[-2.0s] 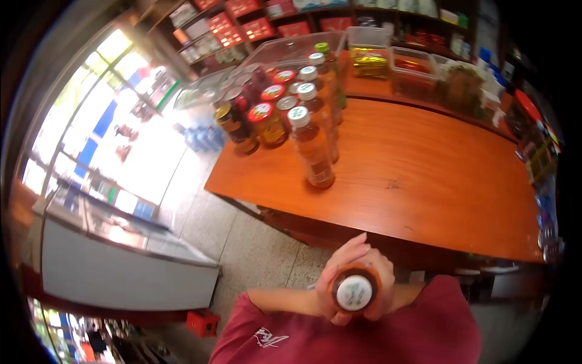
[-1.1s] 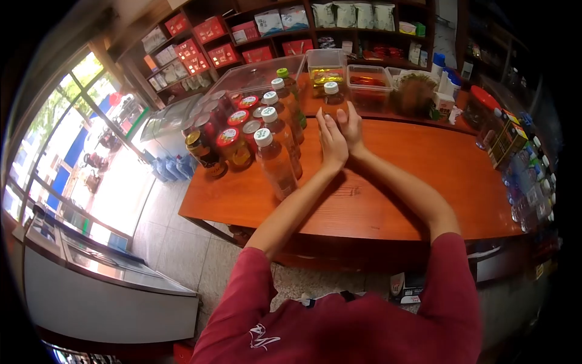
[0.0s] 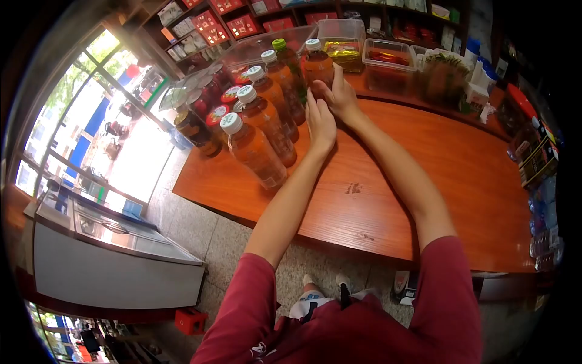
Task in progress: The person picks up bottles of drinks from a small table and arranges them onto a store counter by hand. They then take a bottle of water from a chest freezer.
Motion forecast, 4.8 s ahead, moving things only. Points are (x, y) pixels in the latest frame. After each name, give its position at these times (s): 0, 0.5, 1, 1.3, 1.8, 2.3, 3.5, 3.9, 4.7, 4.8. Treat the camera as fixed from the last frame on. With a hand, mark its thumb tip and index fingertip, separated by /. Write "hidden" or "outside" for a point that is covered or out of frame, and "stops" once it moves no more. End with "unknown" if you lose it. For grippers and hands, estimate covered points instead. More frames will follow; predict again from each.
left hand: (320, 96)/(310, 86) (316, 94)/(309, 88) (317, 95)/(311, 90) (317, 95)/(309, 90) (317, 95)/(310, 91) (319, 96)/(309, 92) (341, 107)/(328, 91) (341, 110)/(326, 90) (348, 118)/(325, 94) (357, 123)/(332, 98)
right hand: (313, 82)/(331, 63) (311, 87)/(329, 62) (311, 88)/(329, 61) (309, 88)/(327, 62) (307, 88)/(324, 68) (303, 28)/outside unknown

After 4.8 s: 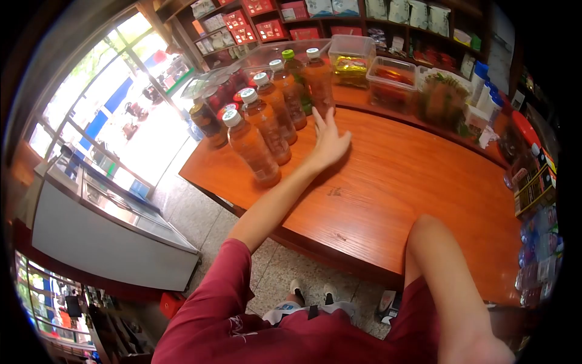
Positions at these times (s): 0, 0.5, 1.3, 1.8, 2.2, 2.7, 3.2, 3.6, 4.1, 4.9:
dark tea bottle with yellow cap: hidden hidden (224, 360) (224, 360) (224, 360) (224, 360) (227, 360) (234, 354) (231, 357) outside
left hand: (350, 133)/(330, 108) (275, 292)/(297, 292) (287, 358)/(292, 357) (279, 361)/(283, 359) (261, 357)/(264, 356) (229, 354)/(233, 363) (225, 359)/outside (233, 355)/(233, 363) (229, 359)/outside outside

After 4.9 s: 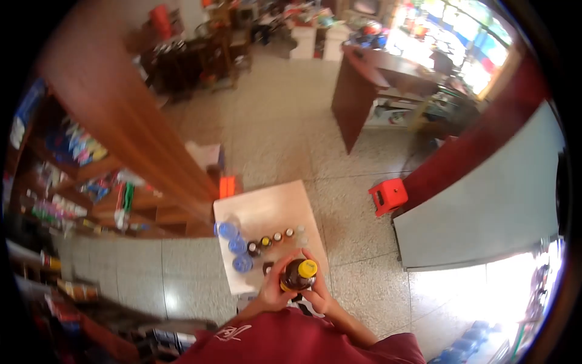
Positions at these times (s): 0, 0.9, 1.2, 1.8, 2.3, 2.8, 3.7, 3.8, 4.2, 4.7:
dark tea bottle with yellow cap: (298, 275) (270, 360) outside outside hidden hidden hidden hidden hidden hidden
left hand: (298, 293)/(289, 254) (265, 362)/(288, 331) outside unknown
right hand: (300, 292)/(303, 252) outside outside unknown

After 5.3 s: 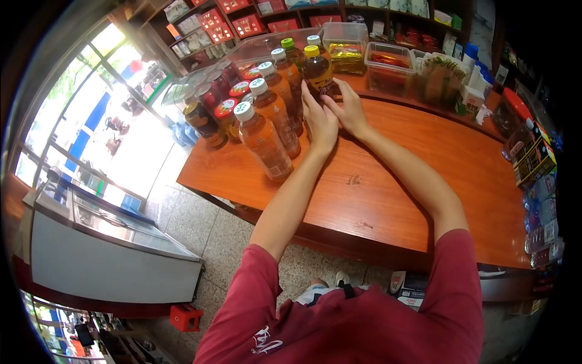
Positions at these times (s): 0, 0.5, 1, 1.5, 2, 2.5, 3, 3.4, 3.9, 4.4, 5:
left hand: (326, 100)/(303, 81) (324, 103)/(302, 83) (326, 103)/(302, 83) (335, 96)/(305, 73) (373, 124)/(380, 105) (271, 310)/(269, 306) (289, 342)/(292, 346) (288, 357)/(295, 356) outside/(283, 362) (242, 345)/(247, 346) (254, 361)/(259, 361)
right hand: (325, 96)/(332, 77) (323, 100)/(330, 81) (323, 99)/(331, 82) (324, 99)/(332, 82) (333, 100)/(337, 80) (266, 192)/(278, 178) (160, 337)/(150, 346) (212, 317)/(210, 317) (256, 310)/(258, 307) (228, 298)/(228, 296) outside

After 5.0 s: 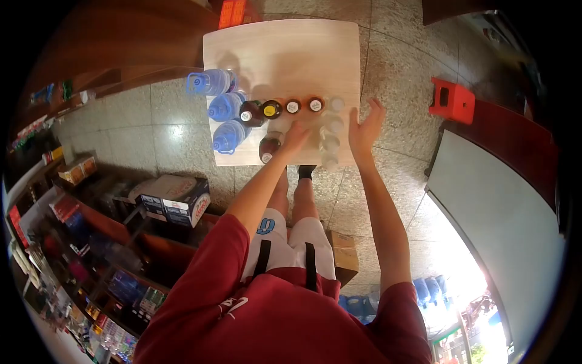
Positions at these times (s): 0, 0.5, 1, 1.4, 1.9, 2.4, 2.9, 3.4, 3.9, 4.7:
amber tea bottle with white cap: (316, 105) (314, 106) (310, 123) (305, 171) (301, 363) outside outside outside outside outside
left hand: (309, 131)/(303, 128) (323, 115)/(322, 105) (325, 127)/(313, 107) (306, 183)/(297, 148) (313, 337)/(296, 333) outside outside outside outside outside
right hand: (355, 109)/(370, 99) (319, 115)/(312, 95) (318, 120)/(309, 107) (310, 186)/(306, 160) outside outside outside outside outside outside

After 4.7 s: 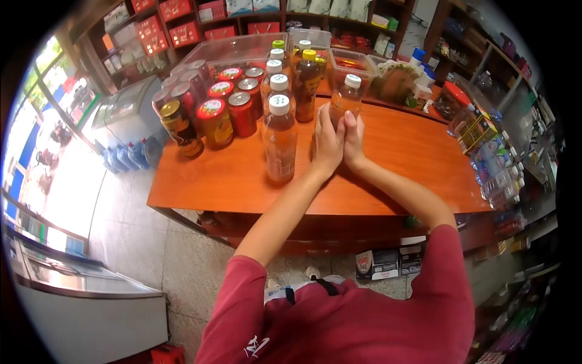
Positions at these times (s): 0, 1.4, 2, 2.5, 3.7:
amber tea bottle with white cap: (346, 107) (317, 96) (311, 94) (308, 94) (330, 96)
left hand: (345, 117)/(332, 103) (326, 119)/(303, 96) (319, 122)/(297, 97) (318, 127)/(295, 98) (337, 123)/(329, 95)
right hand: (348, 113)/(339, 109) (318, 111)/(317, 97) (313, 117)/(323, 95) (311, 119)/(319, 104) (372, 91)/(364, 76)

